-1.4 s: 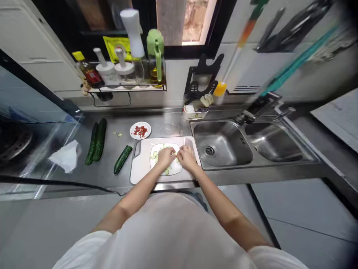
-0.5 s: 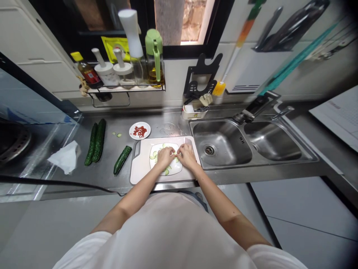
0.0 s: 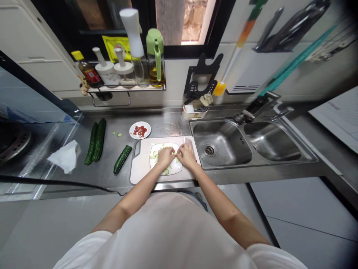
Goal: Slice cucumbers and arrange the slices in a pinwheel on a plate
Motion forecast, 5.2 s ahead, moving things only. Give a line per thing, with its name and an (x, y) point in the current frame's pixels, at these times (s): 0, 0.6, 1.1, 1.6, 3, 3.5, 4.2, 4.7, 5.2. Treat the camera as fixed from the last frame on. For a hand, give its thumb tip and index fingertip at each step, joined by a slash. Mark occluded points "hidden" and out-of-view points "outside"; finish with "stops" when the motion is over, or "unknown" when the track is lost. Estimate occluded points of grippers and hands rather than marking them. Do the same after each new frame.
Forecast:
red chili piece: hidden hidden hidden hidden (154, 140) (163, 156) (166, 165) (165, 161) (167, 165)
left hand: (174, 154)/(174, 153) (172, 152)/(173, 151) (150, 139)/(149, 138) (138, 134)/(138, 135) (154, 139)/(153, 139) (162, 156)/(162, 157) (166, 165)/(166, 165) (164, 162)/(164, 162) (160, 164)/(160, 164)
right hand: (178, 153)/(178, 153) (176, 153)/(176, 154) (179, 157)/(178, 158) (177, 159)/(176, 159) (176, 157)/(174, 158) (173, 157)/(171, 158) (168, 164)/(167, 166) (168, 160)/(167, 162) (167, 165)/(167, 167)

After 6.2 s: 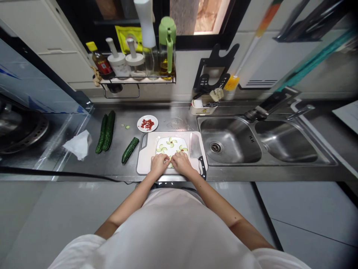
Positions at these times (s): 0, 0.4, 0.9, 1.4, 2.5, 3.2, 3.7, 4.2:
left hand: (169, 160)/(169, 160) (168, 159)/(169, 159) (170, 159)/(169, 160) (169, 159)/(169, 158) (169, 158)/(169, 158) (158, 141)/(159, 140) (144, 130)/(145, 129) (146, 129)/(146, 129)
right hand: (172, 160)/(173, 162) (173, 159)/(173, 160) (172, 159)/(173, 161) (173, 158)/(173, 159) (175, 154)/(174, 156) (178, 158)/(177, 161) (179, 159)/(178, 162) (181, 160)/(181, 163)

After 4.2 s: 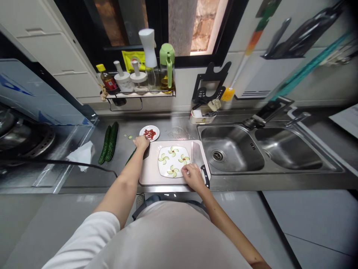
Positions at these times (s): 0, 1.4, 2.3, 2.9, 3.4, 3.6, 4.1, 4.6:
red chili piece: hidden (160, 145) (167, 151) (167, 155) (167, 155) (165, 157) stops
left hand: (148, 139)/(147, 139) (161, 141)/(160, 142) (169, 154)/(165, 150) (168, 158)/(166, 153) (158, 152)/(156, 149) (159, 156)/(158, 153) (160, 157)/(160, 155) (161, 157)/(160, 154)
right hand: (183, 169)/(183, 172) (182, 164)/(181, 167) (171, 152)/(168, 152) (169, 157)/(168, 158) (169, 154)/(168, 155) (167, 156)/(166, 158) stops

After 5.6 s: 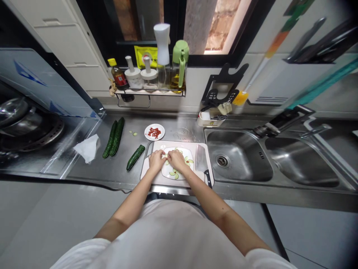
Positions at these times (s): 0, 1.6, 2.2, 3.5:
left hand: (165, 157)/(164, 154) (160, 166)/(159, 164) (165, 170)/(162, 165) (164, 166)/(160, 159)
right hand: (169, 156)/(169, 157) (193, 171)/(193, 169) (191, 174)/(191, 168) (191, 166)/(193, 163)

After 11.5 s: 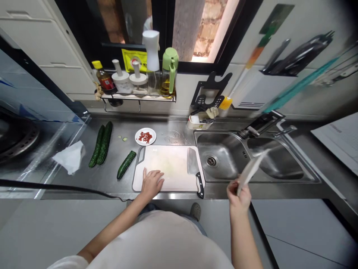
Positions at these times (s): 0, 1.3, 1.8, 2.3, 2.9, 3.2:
white square plate: (252, 170) (174, 145) (173, 139) stops
left hand: (163, 179)/(165, 175) (166, 151)/(164, 148) (165, 147)/(162, 141) (165, 145)/(161, 139) stops
right hand: (238, 177)/(240, 177) (182, 149)/(185, 147) (179, 143)/(181, 141) stops

